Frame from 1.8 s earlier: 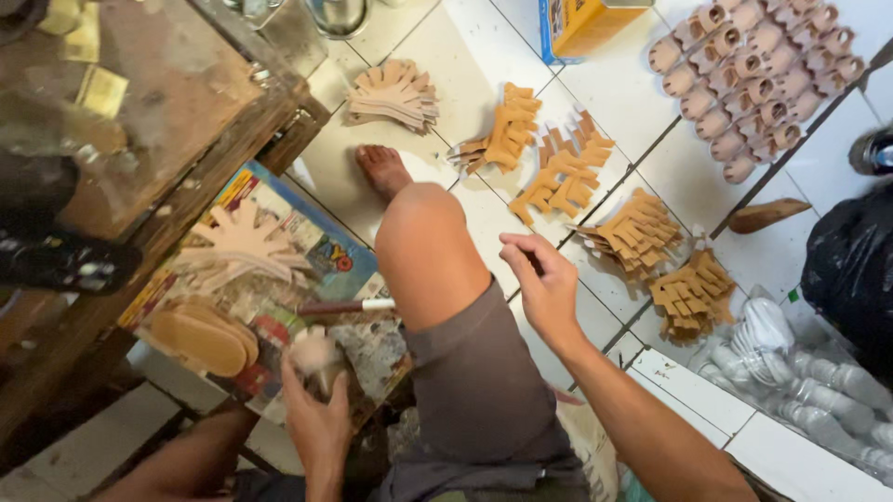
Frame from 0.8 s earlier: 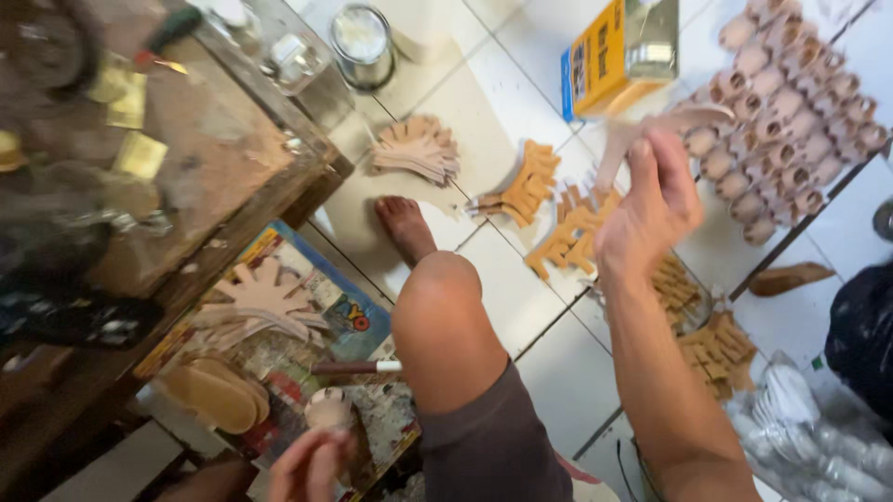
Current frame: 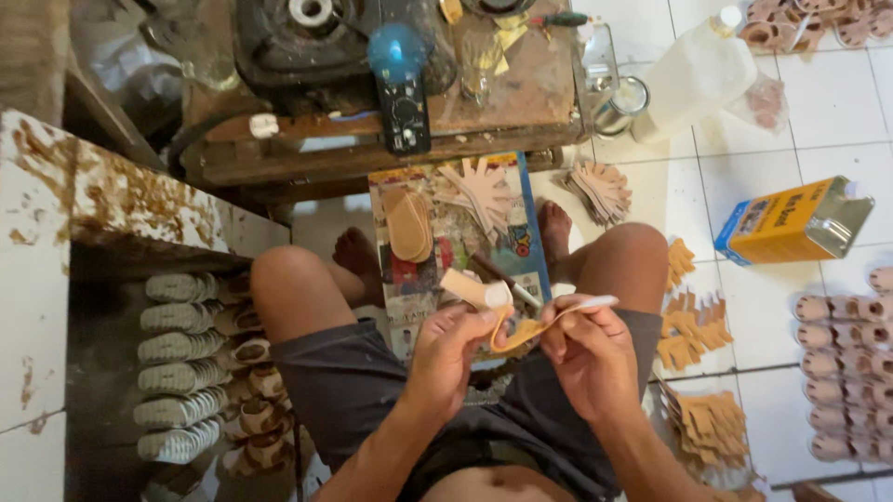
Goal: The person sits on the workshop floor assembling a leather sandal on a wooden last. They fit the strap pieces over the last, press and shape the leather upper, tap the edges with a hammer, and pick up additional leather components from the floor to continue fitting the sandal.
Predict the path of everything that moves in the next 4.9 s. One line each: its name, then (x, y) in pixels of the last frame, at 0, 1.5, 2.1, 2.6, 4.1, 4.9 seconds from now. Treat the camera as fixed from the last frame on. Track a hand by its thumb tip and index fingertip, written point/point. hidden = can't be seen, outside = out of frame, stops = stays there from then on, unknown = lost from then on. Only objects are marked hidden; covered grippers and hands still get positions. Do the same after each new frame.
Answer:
small beige sandal on wooden last: (495, 297) (495, 297) (465, 294) (478, 285) (492, 312) (484, 324)
tan leather heel and ankle strap: (523, 329) (474, 342) (530, 332) (522, 327) (532, 328) (524, 340)
left hand: (485, 314)/(505, 311) (459, 342)/(478, 341) (474, 307)/(450, 257) (481, 280)/(478, 268) (505, 321)/(490, 289) (495, 335)/(476, 299)
right hand: (572, 319)/(558, 307) (501, 383)/(511, 357) (545, 352)/(549, 343) (526, 355)/(538, 338) (524, 357)/(539, 312) (514, 370)/(532, 325)

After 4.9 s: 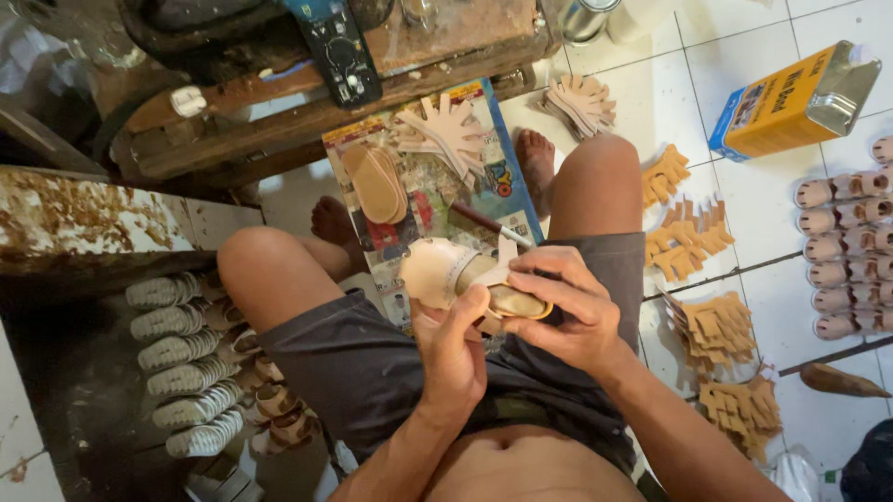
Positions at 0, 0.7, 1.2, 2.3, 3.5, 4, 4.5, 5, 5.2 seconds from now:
small beige sandal on wooden last: (465, 279) (457, 283) (473, 219) (450, 275) (492, 204) (405, 219) (325, 289) (335, 289) (333, 290)
tan leather heel and ankle strap: (511, 289) (503, 298) (515, 241) (494, 285) (516, 238) (392, 265) (324, 293) (333, 294) (331, 294)
left hand: (477, 290)/(452, 254) (473, 316)/(445, 261) (493, 270)/(468, 251) (466, 306)/(446, 258) (499, 259)/(475, 241) (393, 283)/(370, 259) (323, 288)/(322, 274) (335, 288)/(326, 281) (330, 288)/(328, 278)
right hand: (505, 322)/(515, 273) (505, 341)/(517, 296) (528, 251)/(524, 225) (488, 335)/(501, 275) (547, 239)/(526, 230) (461, 269)/(465, 244) (330, 284)/(316, 275) (327, 256)/(312, 251) (331, 282)/(326, 271)

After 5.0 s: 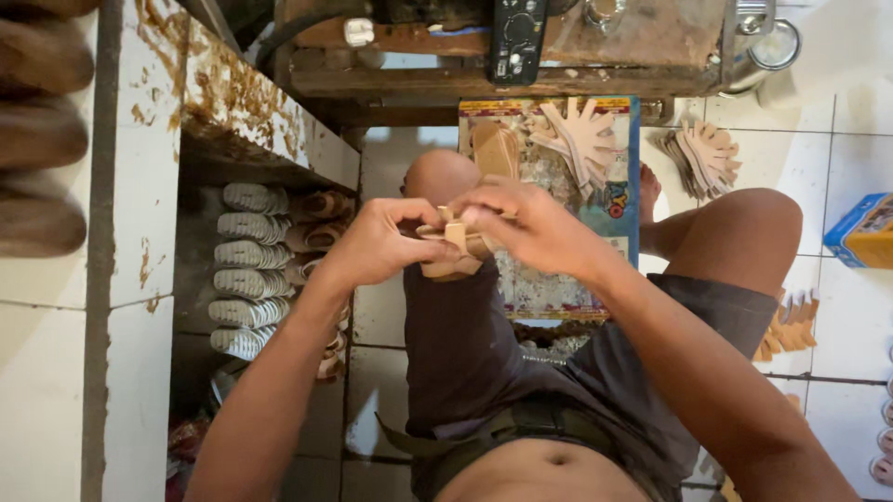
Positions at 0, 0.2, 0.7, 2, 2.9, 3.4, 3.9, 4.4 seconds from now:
small beige sandal on wooden last: (455, 251) (455, 251) (467, 252) (498, 289) (509, 251) (514, 275) (479, 236) (487, 266)
tan leather heel and ankle strap: (451, 255) (452, 254) (455, 253) (470, 287) (503, 276) (503, 320) (455, 269) (463, 267)
left hand: (451, 251)/(443, 241) (450, 248)/(449, 239) (461, 280)/(455, 251) (470, 320)/(451, 303) (460, 290)/(514, 288) (469, 299)/(513, 293) (449, 285)/(424, 276) (463, 295)/(450, 280)
right hand: (465, 218)/(451, 208) (460, 243)/(459, 232) (469, 271)/(468, 194) (482, 266)/(470, 235) (485, 202)/(478, 213) (507, 248)/(518, 229) (531, 254)/(539, 194) (479, 250)/(465, 229)

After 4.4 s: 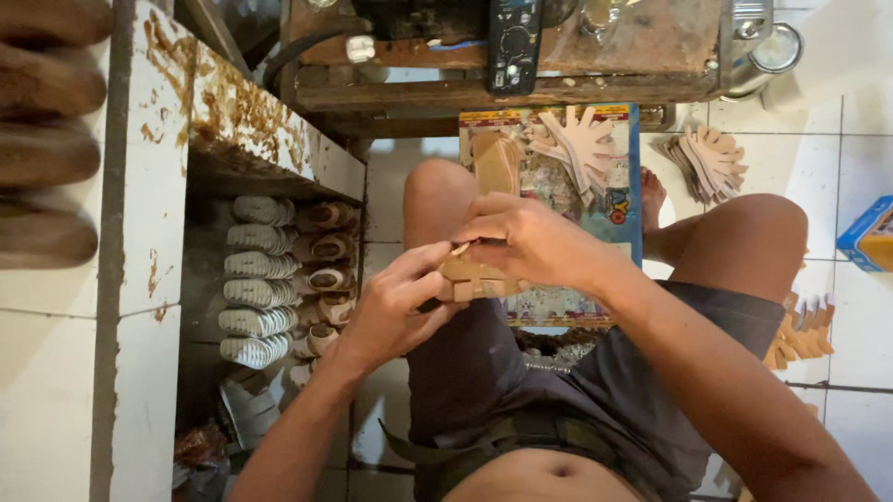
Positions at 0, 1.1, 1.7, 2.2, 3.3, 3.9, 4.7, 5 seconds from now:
small beige sandal on wooden last: (483, 275) (493, 250) (507, 258) (496, 301) (450, 327) (483, 249) (487, 258) (483, 271)
tan leather heel and ankle strap: (459, 276) (489, 280) (502, 284) (492, 347) (459, 386) (449, 283) (466, 268) (472, 278)
left hand: (460, 303)/(447, 289) (443, 303)/(486, 292) (455, 302)/(515, 295) (455, 316)/(516, 312) (411, 346)/(461, 318) (463, 314)/(435, 294) (470, 296)/(444, 280) (471, 302)/(452, 284)
right hand: (475, 258)/(460, 238) (479, 209)/(467, 209) (485, 208)/(487, 225) (484, 276)/(522, 244) (509, 428)/(461, 296) (575, 287)/(554, 216) (469, 237)/(466, 228) (485, 254)/(477, 246)

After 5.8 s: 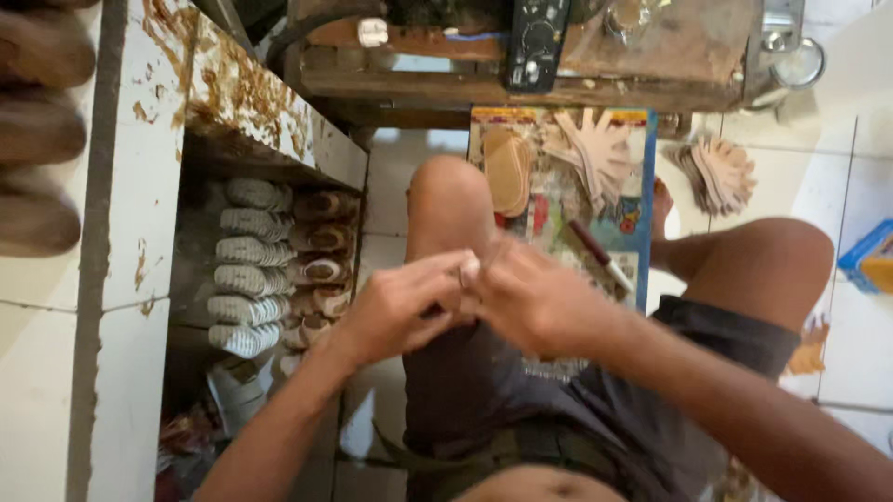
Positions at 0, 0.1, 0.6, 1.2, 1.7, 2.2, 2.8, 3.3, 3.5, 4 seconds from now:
small beige sandal on wooden last: (470, 286) (488, 275) (558, 225) (561, 223) (540, 228) (522, 232) (536, 239) (528, 220) (502, 208) (474, 221)
tan leather heel and ankle strap: (464, 272) (464, 270) (530, 271) (554, 275) (534, 278) (524, 280) (542, 289) (542, 264) (514, 254) (483, 260)
left hand: (463, 309)/(457, 283) (465, 312)/(454, 276) (550, 299)/(491, 236) (539, 275)/(523, 184) (528, 275)/(510, 199) (536, 283)/(510, 210) (529, 291)/(518, 208) (515, 238)/(533, 198) (490, 217)/(493, 171) (444, 196)/(467, 173)
right hand: (479, 308)/(469, 260) (517, 292)/(500, 254) (568, 273)/(542, 219) (591, 265)/(558, 210) (534, 322)/(535, 231) (524, 325)/(530, 214) (538, 331)/(533, 246) (586, 248)/(545, 209) (580, 230)/(570, 164) (504, 216)/(494, 173)

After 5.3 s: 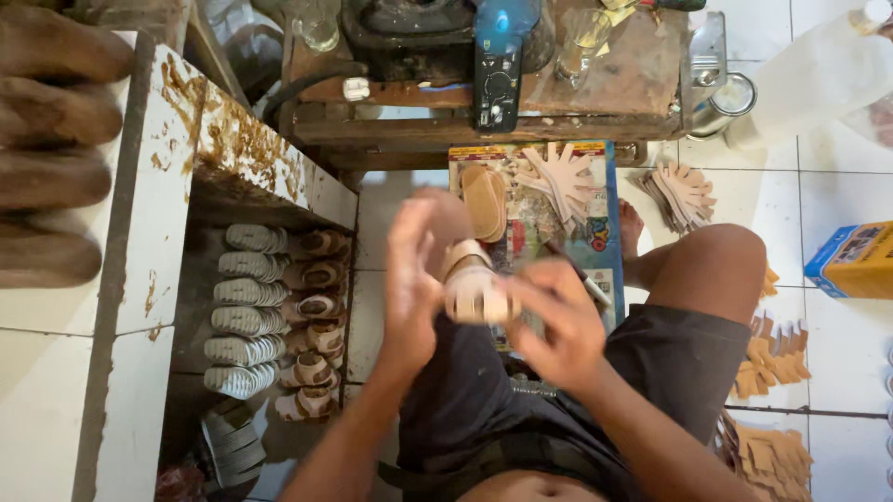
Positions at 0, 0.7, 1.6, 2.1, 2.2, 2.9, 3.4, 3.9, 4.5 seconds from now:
small beige sandal on wooden last: (477, 286) (491, 319) (508, 373) (505, 351) (502, 352) (503, 386) (513, 401) (511, 419) (508, 368)
tan leather heel and ankle strap: (467, 257) (486, 301) (510, 358) (507, 344) (503, 347) (504, 381) (515, 400) (511, 415) (507, 345)
left hand: (443, 275)/(440, 219) (448, 272)/(478, 243) (488, 321)/(505, 299) (484, 300)/(496, 274) (471, 301)/(489, 272) (467, 327)/(498, 296) (479, 344)/(514, 309) (490, 358)/(524, 330) (474, 305)/(536, 324)
right hand: (512, 315)/(503, 279) (536, 351)/(518, 351) (537, 359)/(536, 339) (571, 385)/(577, 351) (563, 396)/(566, 352) (567, 399)/(563, 369) (575, 390)/(603, 353) (548, 384)/(560, 345) (565, 389)/(577, 339)

